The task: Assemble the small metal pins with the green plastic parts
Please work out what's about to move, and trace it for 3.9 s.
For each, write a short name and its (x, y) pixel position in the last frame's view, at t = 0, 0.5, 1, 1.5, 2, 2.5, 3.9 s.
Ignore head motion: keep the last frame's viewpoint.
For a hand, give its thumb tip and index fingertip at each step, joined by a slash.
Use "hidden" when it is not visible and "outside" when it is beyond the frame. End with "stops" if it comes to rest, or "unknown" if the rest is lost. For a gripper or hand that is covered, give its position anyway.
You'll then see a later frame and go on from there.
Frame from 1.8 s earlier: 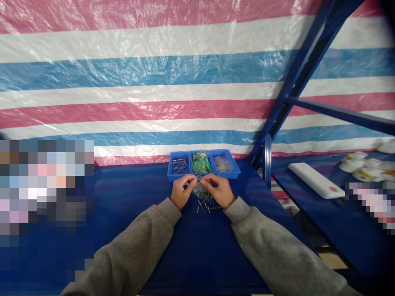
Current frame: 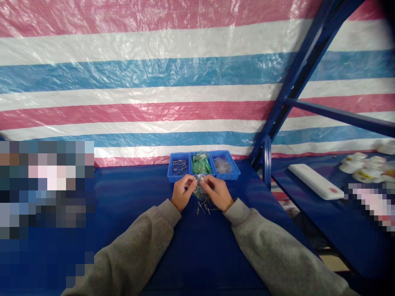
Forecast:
small clear plastic bag: (199, 182) (198, 182) (200, 180) (200, 181) (200, 178) (221, 164) hidden
left hand: (197, 183)/(197, 183) (196, 182)/(198, 180) (198, 183)/(198, 178) (198, 185)/(198, 184) (196, 182)/(195, 177) (195, 180)/(195, 177) (199, 215)/(195, 195)
right hand: (202, 183)/(204, 188) (201, 184)/(201, 186) (204, 181)/(203, 182) (202, 184)/(203, 186) (204, 180)/(204, 181) (219, 168)/(223, 156) (207, 211)/(204, 187)

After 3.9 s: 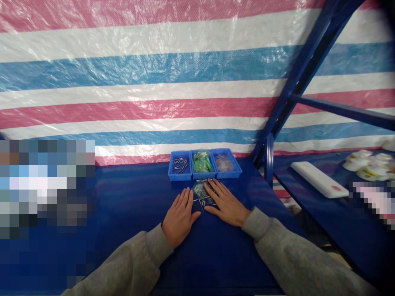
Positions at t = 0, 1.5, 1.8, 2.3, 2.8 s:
left hand: (200, 214)/(196, 194) (204, 212)/(203, 192) (213, 220)/(207, 192) (211, 216)/(204, 189) (210, 208)/(205, 186)
right hand: (208, 209)/(205, 185) (216, 197)/(217, 197) (216, 192)/(215, 194) (220, 196)/(221, 200) (217, 195)/(218, 200)

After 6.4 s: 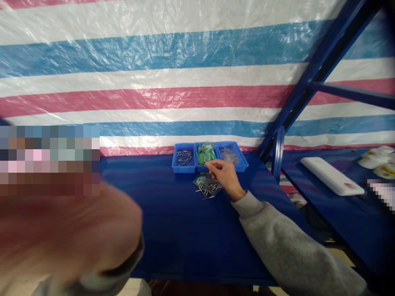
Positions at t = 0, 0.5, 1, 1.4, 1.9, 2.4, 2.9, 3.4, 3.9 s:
single metal pin: (206, 164) (205, 165) (207, 164) (205, 168) (207, 171) (207, 170) (205, 169) (209, 169) (209, 168)
right hand: (207, 163)/(207, 168) (211, 168)/(211, 170) (212, 166)/(212, 168) (211, 169)/(211, 171) (210, 171)/(210, 177) (212, 170)/(210, 171) (211, 171)/(209, 174) (215, 169)/(210, 171) (214, 170)/(210, 170)

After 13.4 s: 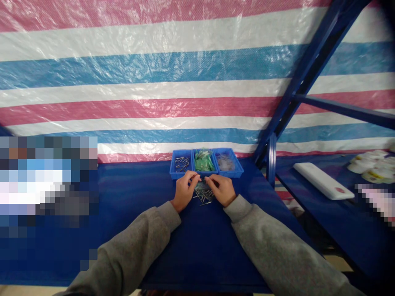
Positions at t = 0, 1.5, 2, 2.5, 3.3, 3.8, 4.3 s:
right hand: (207, 178)/(208, 186) (207, 178)/(206, 183) (210, 176)/(207, 179) stops

